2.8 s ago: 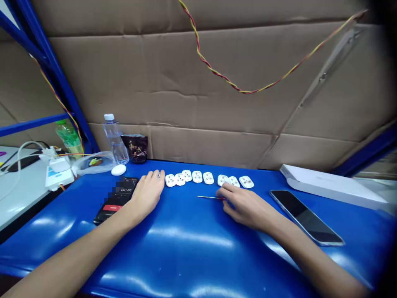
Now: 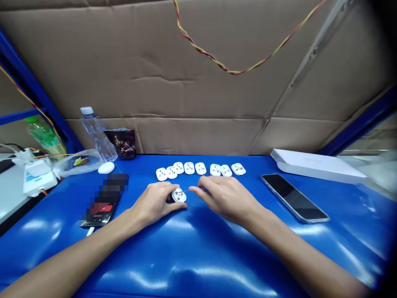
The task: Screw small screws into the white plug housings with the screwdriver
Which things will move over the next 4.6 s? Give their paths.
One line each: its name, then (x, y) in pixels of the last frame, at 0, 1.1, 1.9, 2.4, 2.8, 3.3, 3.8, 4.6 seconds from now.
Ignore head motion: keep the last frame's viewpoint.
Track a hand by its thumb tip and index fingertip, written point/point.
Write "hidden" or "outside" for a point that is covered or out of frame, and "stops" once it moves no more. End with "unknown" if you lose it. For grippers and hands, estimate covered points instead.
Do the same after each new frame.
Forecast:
left hand: (186, 206)/(179, 197) (189, 211)/(186, 197) (184, 211)/(190, 192) (183, 210)/(188, 192) (182, 209)/(188, 191) (183, 208)/(187, 192) (182, 206)/(186, 188) (181, 206)/(185, 188)
right hand: (192, 189)/(201, 193) (198, 190)/(190, 183) (199, 186)/(194, 179) (198, 187)/(194, 179) (197, 190)/(191, 179) (197, 190)/(193, 179) stops

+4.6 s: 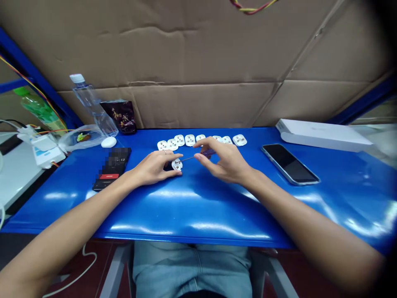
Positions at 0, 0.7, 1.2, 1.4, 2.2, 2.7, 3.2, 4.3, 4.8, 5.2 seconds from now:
small red-handled screwdriver: (197, 156) (197, 156) (196, 154) (195, 154) (199, 149) (200, 147) (199, 158) (194, 157) stops
left hand: (182, 173)/(185, 158) (182, 171)/(184, 157) (182, 169)/(183, 157) (181, 169)/(183, 157) (183, 165)/(184, 158) (185, 167)/(186, 155) (178, 175)/(184, 159) stops
right hand: (197, 156)/(193, 150) (198, 153)/(194, 151) (200, 158)/(193, 155) (202, 157)/(195, 156) (204, 154)/(198, 152) (206, 150)/(201, 149) (204, 162)/(199, 161) (194, 155)/(197, 159) (196, 155)/(195, 156) (196, 157)/(194, 155)

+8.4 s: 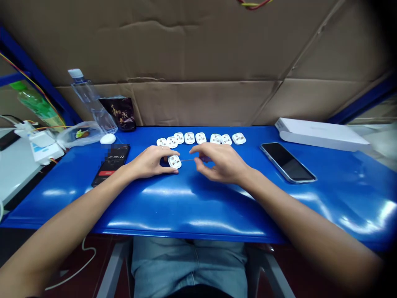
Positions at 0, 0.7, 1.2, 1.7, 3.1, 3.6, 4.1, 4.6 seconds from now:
small red-handled screwdriver: (195, 158) (194, 158) (195, 156) (196, 153) (200, 152) (196, 158) (196, 156) (199, 148)
left hand: (179, 172)/(181, 157) (179, 172)/(181, 156) (179, 172)/(181, 156) (179, 172)/(180, 156) (180, 173)/(179, 153) (180, 172)/(179, 158) (180, 171)/(180, 155) (182, 176)/(190, 155)
right hand: (197, 159)/(190, 155) (193, 158)/(191, 155) (197, 157)/(191, 155) (201, 152)/(196, 151) (204, 148)/(200, 146) (196, 158)/(191, 156) (199, 153)/(195, 154) (202, 146)/(199, 144)

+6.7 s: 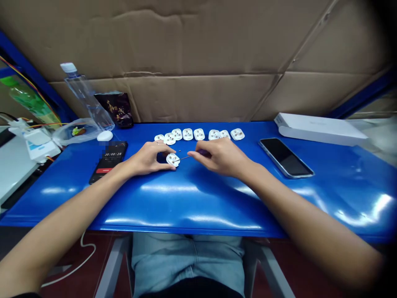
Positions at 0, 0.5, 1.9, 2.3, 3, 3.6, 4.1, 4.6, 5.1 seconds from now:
left hand: (177, 169)/(177, 156) (178, 170)/(172, 159) (178, 176)/(174, 163) stops
right hand: (190, 154)/(197, 157) (188, 156)/(195, 156) (192, 157)/(191, 153) (193, 160)/(188, 154) (194, 158)/(190, 153) (194, 159)/(188, 151) (190, 160)/(188, 151) (192, 155)/(191, 154) (191, 154)/(192, 153)

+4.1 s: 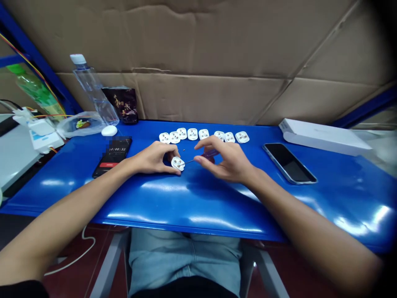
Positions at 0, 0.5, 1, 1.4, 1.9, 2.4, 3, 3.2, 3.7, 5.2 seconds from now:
small red-handled screwdriver: (198, 158) (198, 157) (199, 157) (199, 156) (202, 152) (202, 142) (203, 140) (205, 139) (206, 140) (202, 145)
white plug housing: (178, 164) (178, 163) (179, 163) (179, 163) (179, 164) (178, 170) (178, 170) (178, 170) (167, 155) (152, 145)
white plug housing: (164, 137) (164, 137) (164, 137) (164, 137) (164, 137) (164, 137) (164, 137) (164, 137) (164, 137) (162, 147)
left hand: (182, 175)/(178, 162) (183, 174)/(179, 162) (183, 174)/(179, 162) (183, 174)/(179, 162) (182, 175)/(181, 162) (182, 168)/(183, 156) (182, 165)/(187, 154) (182, 165)/(181, 156) (167, 149)/(170, 151) (164, 147)/(166, 147)
right hand: (196, 159)/(195, 150) (198, 154)/(197, 153) (197, 153)/(198, 152) (197, 154)/(196, 149) (204, 148)/(202, 142) (202, 142)/(200, 136) (203, 140)/(201, 135) (204, 139)/(203, 134) (205, 139)/(204, 134) (203, 145)/(203, 145)

